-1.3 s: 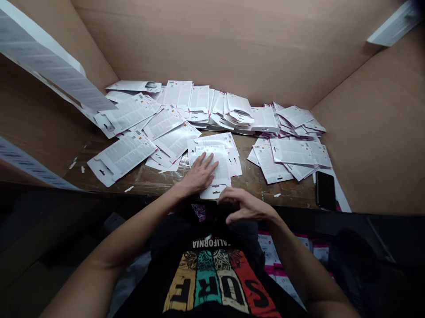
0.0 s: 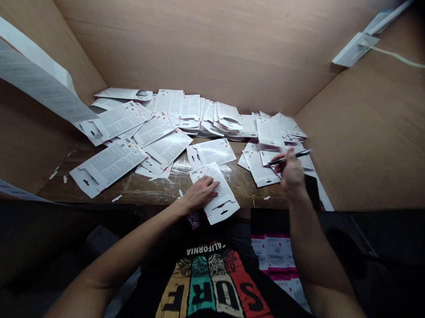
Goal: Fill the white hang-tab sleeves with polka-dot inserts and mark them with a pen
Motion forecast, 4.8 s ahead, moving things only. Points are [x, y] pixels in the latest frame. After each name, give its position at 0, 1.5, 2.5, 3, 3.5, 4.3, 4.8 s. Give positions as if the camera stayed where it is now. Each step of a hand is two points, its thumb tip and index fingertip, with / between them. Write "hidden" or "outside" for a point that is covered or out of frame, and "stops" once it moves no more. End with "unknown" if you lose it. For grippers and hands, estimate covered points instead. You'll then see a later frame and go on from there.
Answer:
black pen: [288, 158] [226, 216] [251, 187] [218, 200] [227, 195] [244, 186] [240, 192]
white hang-tab sleeve: [270, 133] [266, 195] hidden hidden hidden hidden hidden
white hang-tab sleeve: [214, 192] [213, 190] [207, 188] [207, 185] hidden hidden hidden
white hang-tab sleeve: [108, 167] [108, 167] [108, 167] [108, 167] [72, 190] [215, 190] [219, 184]
left hand: [219, 193]/[221, 186] [214, 192]/[217, 184] [211, 220]/[207, 203] [207, 207]/[210, 198] [207, 226]/[208, 201] [198, 183]/[197, 174] [214, 195]/[220, 185]
right hand: [283, 149]/[272, 161] [233, 208]/[232, 208] [248, 187]/[246, 178] [216, 200]/[222, 196] unknown

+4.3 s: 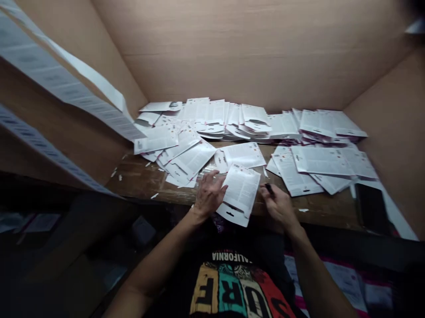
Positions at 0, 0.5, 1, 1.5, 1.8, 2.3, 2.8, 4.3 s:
black pen: [271, 192] [266, 198] [272, 199] [268, 201] [254, 198] [249, 203] [248, 196] [246, 210]
left hand: [220, 186]/[220, 177] [237, 199]/[244, 189] [239, 198]/[243, 187] [239, 198]/[243, 187] [237, 196]/[242, 187] [237, 195]/[242, 187] [237, 195]/[241, 187] [236, 224]/[232, 201]
right hand: [259, 188]/[255, 188] [254, 195]/[254, 199] [258, 195]/[259, 200] [254, 199]/[254, 204] [253, 199]/[252, 201] [251, 206]/[250, 208] [251, 201]/[248, 201] [250, 222]/[248, 209]

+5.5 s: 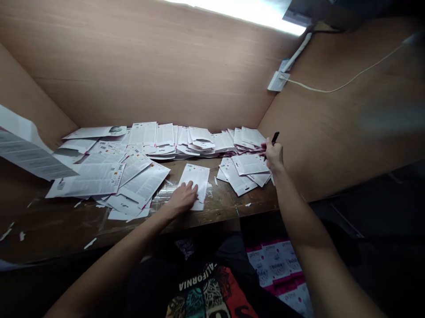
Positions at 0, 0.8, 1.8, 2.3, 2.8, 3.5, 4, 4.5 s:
black pen: [272, 145] [218, 192] [205, 213] [206, 211] [260, 150] [213, 201] [217, 196] [199, 207]
white hang-tab sleeve: [194, 185] [192, 194] [188, 200] [184, 204] [223, 142] stops
white hang-tab sleeve: [143, 186] [143, 186] [143, 186] [143, 186] [156, 192] [191, 199] stops
left hand: [197, 193]/[197, 189] [196, 201]/[200, 191] [197, 234]/[192, 214] [192, 232]/[199, 220] [171, 208]/[161, 196] [191, 204]/[194, 199] stops
right hand: [265, 135]/[263, 145] [207, 192]/[212, 196] [208, 231]/[205, 215] [201, 214]/[204, 211] [246, 148]/[244, 154] [203, 201]/[206, 204] [206, 202]/[206, 206] [206, 212]/[200, 214]

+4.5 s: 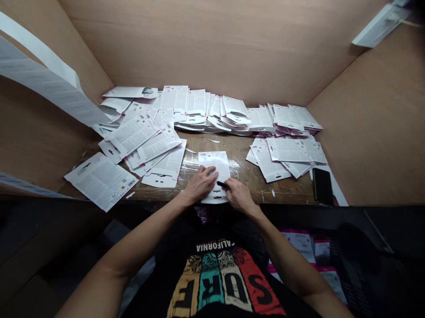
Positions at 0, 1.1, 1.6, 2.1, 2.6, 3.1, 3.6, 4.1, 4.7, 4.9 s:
black pen: [224, 185] [226, 189] [240, 190] [231, 195] [220, 201] [261, 174] [246, 178] [243, 178] [240, 218] [226, 193]
white hang-tab sleeve: [214, 177] [213, 174] [215, 188] [287, 114] stops
white hang-tab sleeve: [102, 181] [102, 181] [102, 181] [117, 202] [161, 185] [216, 178] [217, 176] [217, 175] [218, 176] [215, 179]
left hand: [214, 180]/[219, 175] [215, 196]/[213, 190] [209, 214]/[214, 203] [118, 227]/[119, 193] [176, 208]/[168, 184] [219, 188]/[225, 180] [226, 177]/[228, 166] [225, 176]/[228, 166] [223, 184]/[221, 173] [218, 209]/[213, 194]
right hand: [230, 190]/[224, 191] [224, 194]/[225, 189] [224, 200]/[227, 198] unknown

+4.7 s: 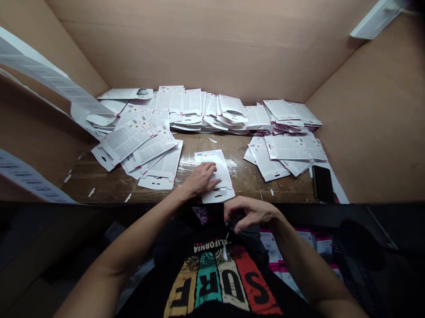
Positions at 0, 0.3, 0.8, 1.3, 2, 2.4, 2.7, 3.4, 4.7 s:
black pen: [235, 218] [222, 193] [231, 188] [289, 141] [200, 167] [234, 160] [256, 160] [253, 172] [241, 177]
white hang-tab sleeve: [214, 176] [212, 179] [213, 183] [283, 108] stops
white hang-tab sleeve: [124, 143] [124, 143] [124, 143] [131, 142] [142, 163] [152, 170] [150, 160] stops
white hang-tab sleeve: hidden hidden hidden [150, 149] [175, 165] [217, 166] [222, 167] [226, 168] [225, 169]
bunch of white sleeves: [159, 162] [159, 162] [159, 162] [159, 162] [181, 170] [200, 171] [216, 162] stops
left hand: [219, 184]/[217, 173] [215, 209]/[209, 194] [213, 216]/[218, 201] [138, 157]/[134, 144] [166, 169]/[153, 159] [183, 177]/[179, 165] [214, 166]/[219, 156] [228, 172]/[232, 161] [227, 174]/[231, 163]
right hand: [225, 222]/[224, 215] [226, 204]/[223, 193] [221, 194]/[225, 191] [274, 140]/[268, 145] [187, 175]/[191, 174] [226, 170]/[228, 166] [249, 156]/[244, 165] [240, 172]/[243, 175] [236, 180]/[237, 182]

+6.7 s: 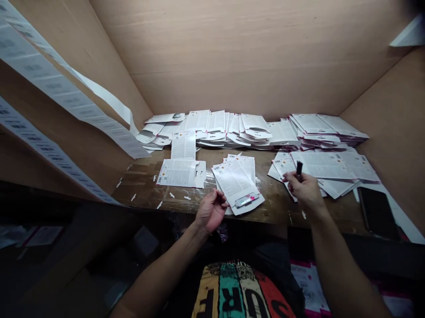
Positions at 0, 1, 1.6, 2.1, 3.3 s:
black pen: [299, 170] [272, 188] [275, 191] [263, 191] [245, 210]
left hand: [218, 189]/[217, 194] [243, 201]/[242, 179] [246, 198]/[245, 189] [240, 192]/[245, 181] [237, 233]/[232, 208]
right hand: [286, 172]/[287, 178] [263, 184]/[261, 182] [262, 187]/[258, 188] [250, 190]/[252, 194] [248, 223]/[244, 209]

